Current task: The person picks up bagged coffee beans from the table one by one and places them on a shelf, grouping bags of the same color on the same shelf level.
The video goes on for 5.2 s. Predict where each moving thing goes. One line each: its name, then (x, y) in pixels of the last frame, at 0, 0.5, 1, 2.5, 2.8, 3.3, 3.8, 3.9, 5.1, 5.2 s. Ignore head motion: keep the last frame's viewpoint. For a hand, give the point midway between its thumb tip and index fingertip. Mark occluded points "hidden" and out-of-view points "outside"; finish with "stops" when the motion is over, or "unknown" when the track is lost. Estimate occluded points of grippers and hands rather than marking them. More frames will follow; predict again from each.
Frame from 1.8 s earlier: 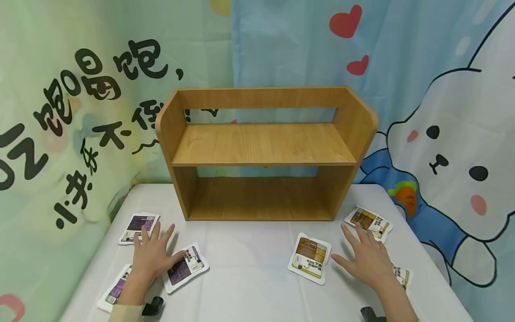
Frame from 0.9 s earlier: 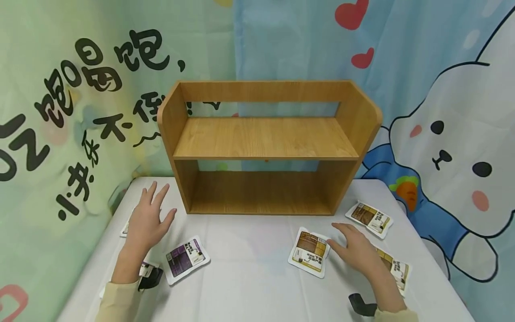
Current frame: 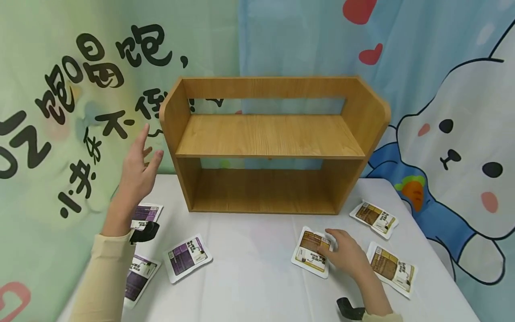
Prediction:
white coffee bean bag with brown and yellow label: (312, 251) (312, 252) (309, 252) (301, 209) (294, 184) (266, 149) (244, 123) (239, 118) (218, 118) (219, 121)
left hand: (180, 137) (181, 119) (190, 105) (194, 107) stops
right hand: (333, 233) (328, 239) (326, 238) (315, 198) (309, 176) (282, 142) (262, 118) (257, 114) (239, 113) (239, 116)

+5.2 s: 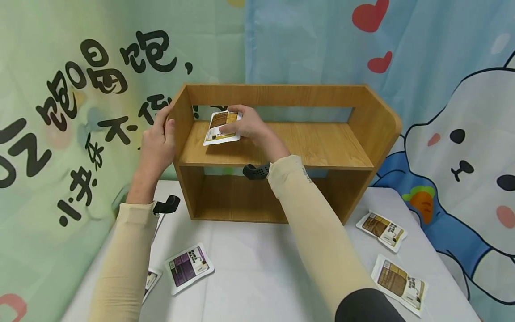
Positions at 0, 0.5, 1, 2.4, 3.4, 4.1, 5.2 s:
white coffee bean bag with brown and yellow label: (400, 284) (400, 284) (400, 284) (400, 284) (400, 284) (400, 284) (404, 295)
right hand: (243, 122) (241, 128) (241, 130) (270, 142) (387, 206) unknown

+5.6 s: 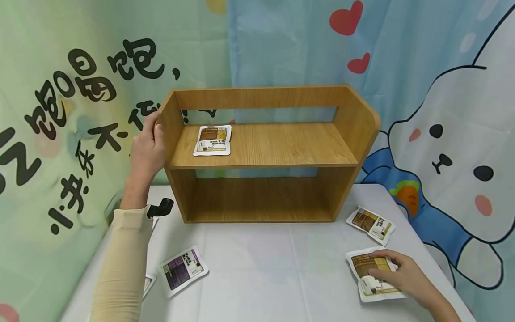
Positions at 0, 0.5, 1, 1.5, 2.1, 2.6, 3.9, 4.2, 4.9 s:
white coffee bean bag with brown and yellow label: (375, 274) (342, 238) (309, 191) (284, 147) (264, 130) (261, 132) (260, 141) stops
right hand: (378, 253) (349, 221) (320, 179) (295, 138) (277, 121) (274, 123) (275, 133) (276, 134) (292, 141)

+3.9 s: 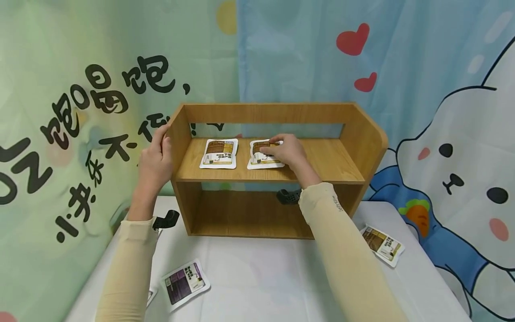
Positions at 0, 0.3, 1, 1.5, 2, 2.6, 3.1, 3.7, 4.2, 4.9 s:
white coffee bean bag with brown and yellow label: (382, 245) (382, 245) (382, 245) (382, 245) (382, 245) (380, 247) (380, 248) (377, 253) (375, 261) (356, 235)
right hand: (281, 147) (282, 147) (298, 155) (316, 196) (344, 229) (384, 226) (386, 230) (381, 236) (378, 242) (362, 218)

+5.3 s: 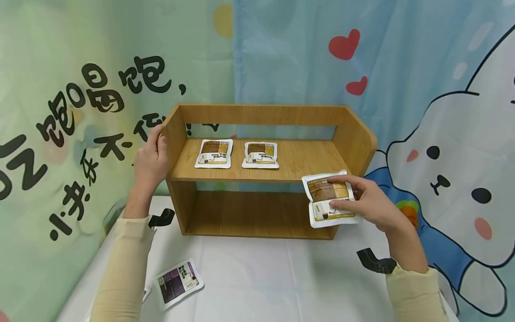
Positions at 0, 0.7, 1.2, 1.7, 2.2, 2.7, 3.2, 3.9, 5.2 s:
white coffee bean bag with brown and yellow label: (331, 199) (315, 149) (310, 143) (309, 150) (307, 153) (307, 154) stops
left hand: (188, 133) (189, 133) (189, 133) (189, 135) (188, 133) (188, 133) (187, 133) (188, 134) (176, 158)
right hand: (342, 189) (328, 142) (323, 136) (320, 145) (318, 146) (319, 149) (320, 148) (326, 149) (370, 131)

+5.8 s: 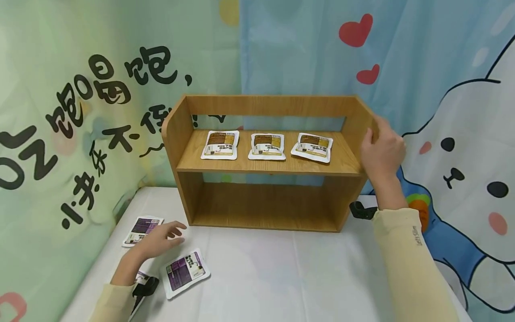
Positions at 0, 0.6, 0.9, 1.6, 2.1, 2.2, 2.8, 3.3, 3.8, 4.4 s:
white coffee bean bag with purple label: (185, 273) (188, 273) (194, 270) (210, 254) (215, 259) (215, 258) (221, 257) (226, 255) (230, 253) (222, 219)
left hand: (207, 229) (211, 258) (217, 250) (231, 237) (235, 241) (229, 245) (229, 244) (241, 242) (247, 238) (239, 207)

